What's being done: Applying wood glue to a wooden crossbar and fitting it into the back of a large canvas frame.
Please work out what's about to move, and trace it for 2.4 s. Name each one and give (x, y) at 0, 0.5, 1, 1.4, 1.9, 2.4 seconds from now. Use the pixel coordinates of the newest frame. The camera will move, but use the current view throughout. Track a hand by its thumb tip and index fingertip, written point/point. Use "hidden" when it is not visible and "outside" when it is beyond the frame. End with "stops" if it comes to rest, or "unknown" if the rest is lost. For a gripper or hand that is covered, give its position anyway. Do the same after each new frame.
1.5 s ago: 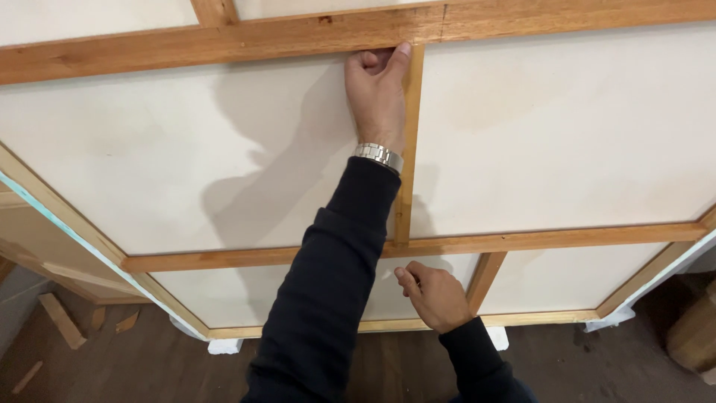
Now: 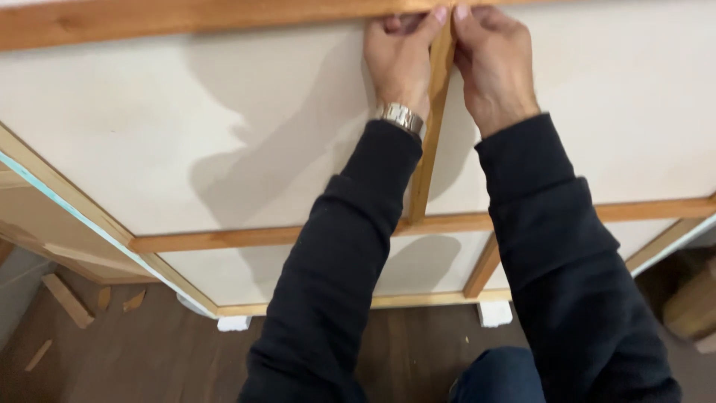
short wooden crossbar: (433, 121) (433, 107) (434, 110) (435, 115) (436, 119) (434, 131)
left hand: (436, 11)/(402, 21) (422, 25)/(400, 32) (420, 51)/(395, 59) (433, 63)/(398, 72) (419, 192)/(397, 187) (412, 216)/(401, 203)

